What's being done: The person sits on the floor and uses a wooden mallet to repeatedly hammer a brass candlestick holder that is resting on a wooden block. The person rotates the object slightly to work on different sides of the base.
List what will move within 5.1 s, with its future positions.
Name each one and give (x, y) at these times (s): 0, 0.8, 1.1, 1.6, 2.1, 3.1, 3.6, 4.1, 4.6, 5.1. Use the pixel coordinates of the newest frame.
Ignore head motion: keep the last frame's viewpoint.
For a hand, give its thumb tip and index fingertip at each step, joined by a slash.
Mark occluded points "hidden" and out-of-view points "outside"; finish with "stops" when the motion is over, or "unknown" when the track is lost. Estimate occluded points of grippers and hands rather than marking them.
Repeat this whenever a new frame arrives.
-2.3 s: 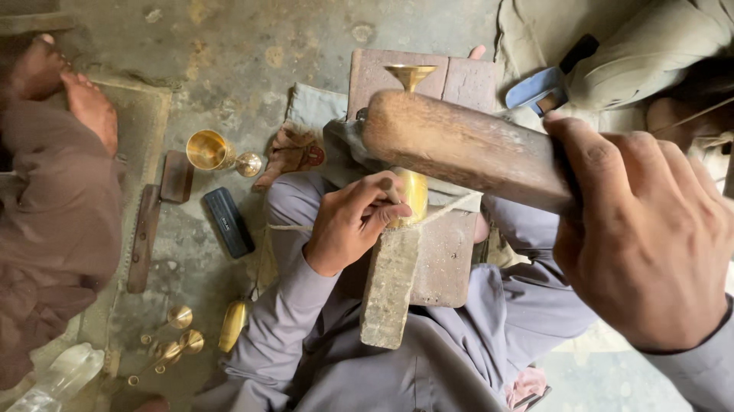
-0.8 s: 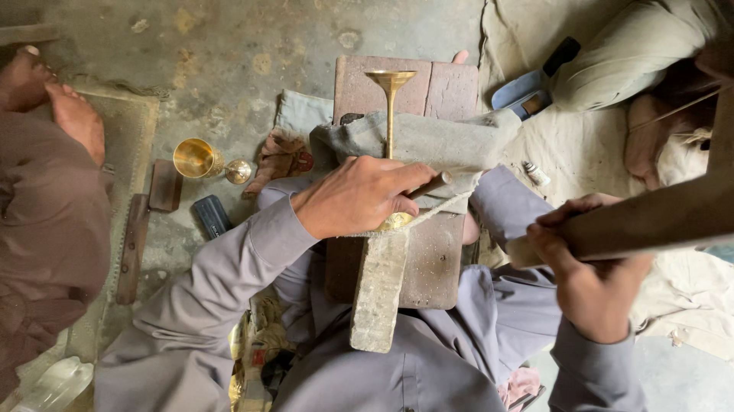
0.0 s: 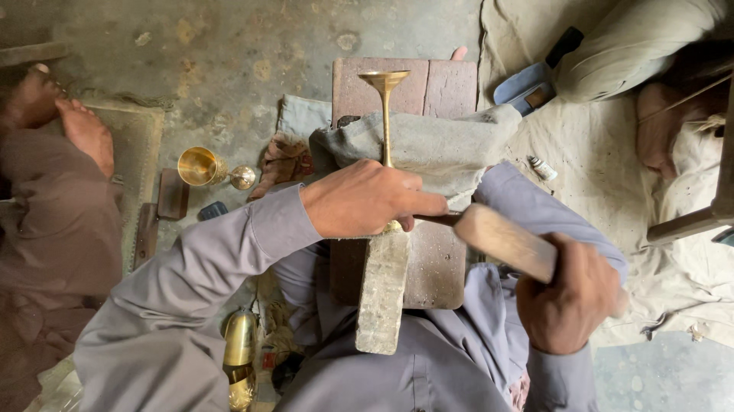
wooden mallet: (528, 254) (543, 238) (544, 264) (549, 231) (532, 243) (545, 214) (544, 164) (531, 190) (544, 172) (576, 158)
small metal chisel: (434, 219) (435, 214) (437, 223) (429, 211) (432, 219) (429, 142) (430, 152) stops
long-stemmed brass goblet: (388, 149) (390, 150) (388, 150) (387, 150) (386, 150) (378, 197) (382, 203) (385, 201) stops
left hand: (403, 215)/(446, 208) (402, 218)/(454, 202) (397, 211)/(458, 213) (401, 210)/(443, 203) (397, 211)/(447, 207) (430, 170)/(429, 129) (423, 176)/(428, 145) stops
right hand: (540, 271)/(547, 249) (541, 256)/(558, 241) (535, 255)/(553, 240) (540, 250)/(562, 229) (540, 254)/(557, 237) (523, 252)/(552, 220) (526, 216)/(552, 178) (544, 220)/(547, 169) (551, 213)/(563, 159) (537, 214)/(571, 161)

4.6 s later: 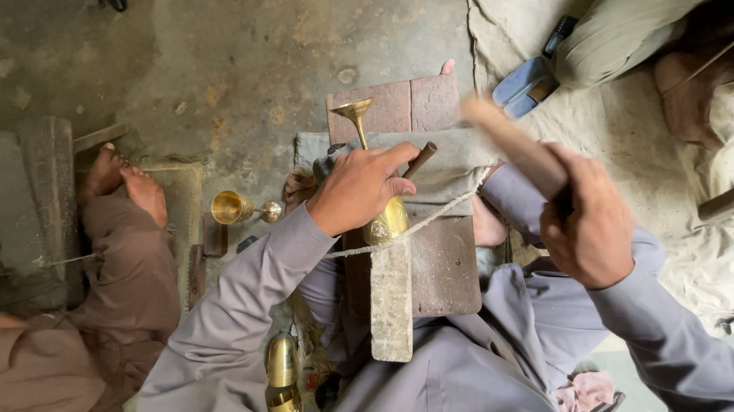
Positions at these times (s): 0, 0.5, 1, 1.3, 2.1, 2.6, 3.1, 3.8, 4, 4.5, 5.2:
wooden mallet: (539, 166) (566, 147) (554, 140) (540, 178) (548, 150) (537, 182) (524, 164) (510, 154) (508, 156) (480, 159) (543, 216)
small metal chisel: (417, 162) (418, 167) (416, 171) (414, 172) (405, 178) (400, 178) (392, 181) (384, 184) (379, 189) (372, 199) (414, 214)
long-stemmed brass goblet: (385, 215) (388, 216) (389, 218) (390, 218) (391, 217) (392, 219) (391, 214) (392, 209) (395, 209) (395, 209) (385, 172)
left hand: (415, 186)/(411, 158) (416, 187)/(412, 159) (415, 191)/(413, 166) (415, 194)/(409, 168) (410, 196)/(405, 171) (407, 195)/(397, 172) (404, 198)/(392, 173) (392, 197)/(386, 180) (394, 202)/(376, 189) (391, 208)/(378, 191) (395, 215)/(419, 202)
right hand: (557, 206)/(553, 150) (537, 209)/(563, 150) (552, 206)/(564, 139) (566, 198)/(544, 146) (562, 199)/(569, 136) (564, 188)/(558, 155) (574, 159)/(539, 126) (523, 161)/(510, 122) (509, 159)/(494, 119) (496, 150)/(464, 103) (539, 195)/(546, 177)

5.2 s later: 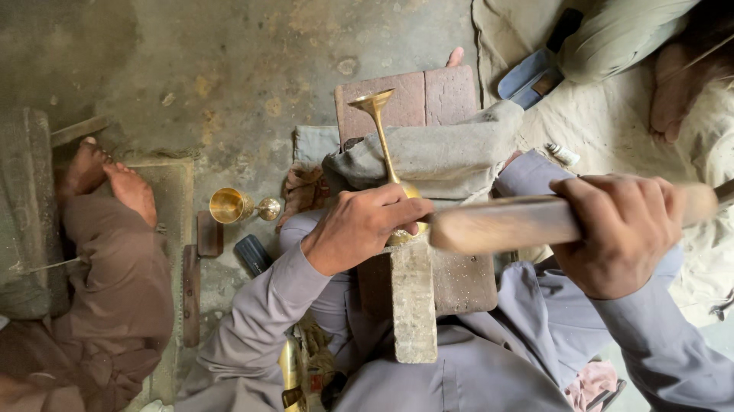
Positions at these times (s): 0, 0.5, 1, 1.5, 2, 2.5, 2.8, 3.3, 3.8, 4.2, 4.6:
wooden mallet: (556, 220) (551, 207) (566, 198) (585, 157) (569, 104) (517, 108) (454, 128) (424, 159) (436, 159) (520, 156) (561, 187)
small metal chisel: (422, 217) (421, 215) (416, 214) (402, 211) (396, 206) (386, 205) (381, 203) (382, 194) (403, 192) (410, 194) (421, 199)
left hand: (402, 218)/(428, 205) (404, 216)/(424, 200) (401, 218)/(416, 203) (397, 215)/(404, 201) (388, 217)/(400, 193) (395, 213)/(392, 197) (394, 210)/(387, 205) (397, 207)/(388, 194) (418, 207)/(406, 194) (419, 216)/(415, 176) (431, 217)/(422, 188)
right hand: (551, 197)/(562, 180) (539, 188)/(560, 159) (526, 198)/(569, 150) (531, 166)/(543, 144) (517, 167)/(519, 137) (501, 160)/(503, 113) (432, 175)/(461, 144) (406, 214)/(420, 170) (417, 216)/(417, 186) (506, 214)/(521, 168) (587, 190)/(575, 149)

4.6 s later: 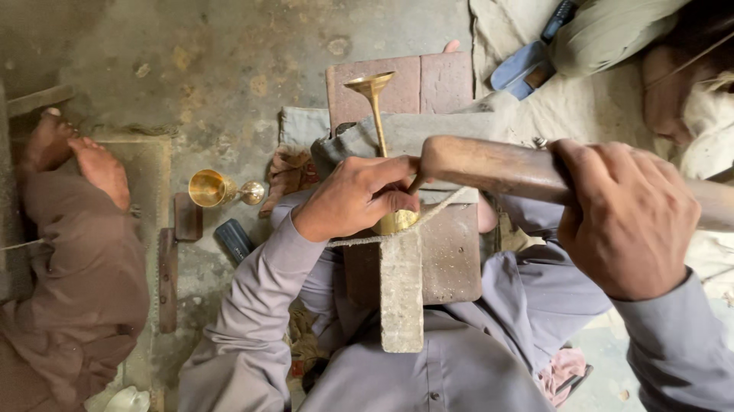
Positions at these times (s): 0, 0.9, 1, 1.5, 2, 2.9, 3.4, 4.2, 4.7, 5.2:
wooden mallet: (556, 179) (553, 183) (544, 169) (544, 180) (543, 189) (529, 189) (524, 190) (438, 190) (442, 182) (439, 171)
small metal chisel: (414, 187) (408, 188) (406, 189) (409, 194) (402, 194) (393, 194) (386, 193) (351, 186) (353, 190) (348, 210)
long-stemmed brass goblet: (383, 151) (385, 157) (384, 157) (384, 157) (386, 162) (385, 162) (383, 160) (381, 166) stops
left hand: (423, 205)/(415, 176) (415, 214)/(420, 176) (415, 211)/(415, 177) (415, 215)/(415, 177) (412, 218)/(412, 192) (404, 218)/(398, 180) (401, 214)/(393, 185) (364, 198)/(356, 188) (370, 200)/(357, 185) (359, 225)/(341, 201)
right hand: (580, 182)/(574, 141) (569, 180)/(581, 155) (560, 185)/(567, 166) (559, 188)/(575, 172) (548, 187)/(566, 167) (544, 180)/(564, 173) (528, 182)/(551, 175) (434, 232)/(421, 202) (434, 226)/(425, 192) (423, 213)/(425, 184)

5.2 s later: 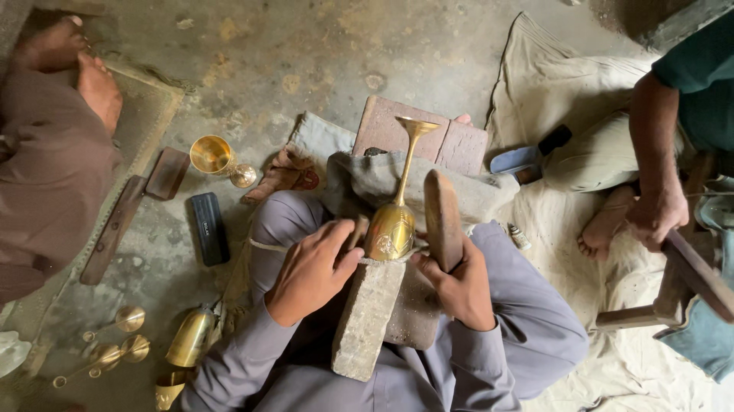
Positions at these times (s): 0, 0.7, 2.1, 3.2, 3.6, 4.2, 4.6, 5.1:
wooden mallet: (444, 227) (420, 214) (469, 138) (492, 142) (464, 138) (478, 146) (455, 124) (472, 141)
small metal chisel: (356, 232) (364, 248) (367, 189) (375, 190) (373, 183) (370, 187) (373, 179) (378, 181)
long-stemmed brass goblet: (398, 204) (390, 212) (394, 211) (392, 214) (387, 214) (385, 217) (386, 214) (387, 211)
left hand: (361, 250)/(353, 221) (361, 262)/(356, 245) (384, 193)/(372, 184) (389, 196)/(379, 194) (387, 193)/(379, 188) (386, 194)/(379, 191) (390, 193)/(380, 191) (394, 193)/(382, 194)
right hand: (417, 259)/(426, 234) (392, 240)/(424, 224) (493, 131)/(480, 97) (483, 124)/(478, 104) (482, 137)/(470, 115) (501, 149)/(481, 122) (518, 151)/(502, 118) (519, 165)/(498, 127)

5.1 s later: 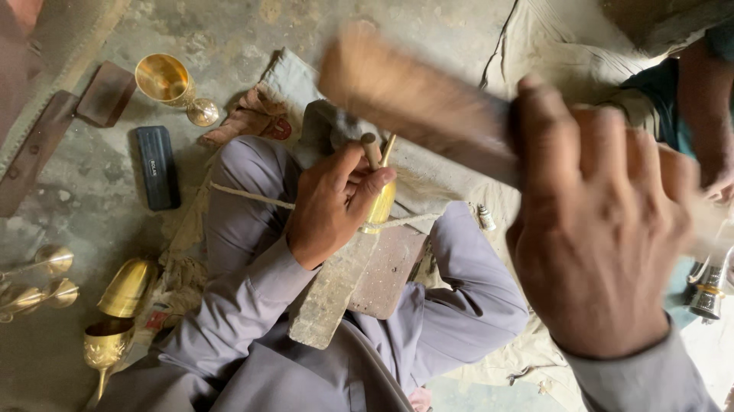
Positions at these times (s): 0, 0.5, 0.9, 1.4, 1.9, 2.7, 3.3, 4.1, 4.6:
wooden mallet: (499, 132) (509, 148) (528, 149) (547, 142) (558, 187) (612, 156) (604, 177) (402, 61) (490, 94)
small metal chisel: (374, 154) (380, 158) (386, 162) (392, 168) (409, 172) (421, 174) (432, 180) (344, 207) (335, 163)
long-stemmed brass goblet: (383, 192) (384, 197) (388, 198) (395, 145) (397, 147) (394, 146) (397, 147) (386, 182) (395, 178)
left hand: (391, 171)/(375, 170) (394, 175)/(386, 166) (401, 177)/(382, 174) (405, 182)/(394, 166) (418, 189)/(406, 168) (422, 196)/(412, 172) (428, 198)/(421, 176) (346, 223)/(333, 208) (358, 182)/(343, 152)
right hand: (545, 169)/(535, 121) (552, 163)/(557, 120) (581, 189)/(589, 124) (578, 201)/(587, 146) (581, 200)/(590, 163) (580, 218)/(590, 168) (571, 231)/(582, 183) (438, 85)/(445, 50) (477, 150)/(536, 88)

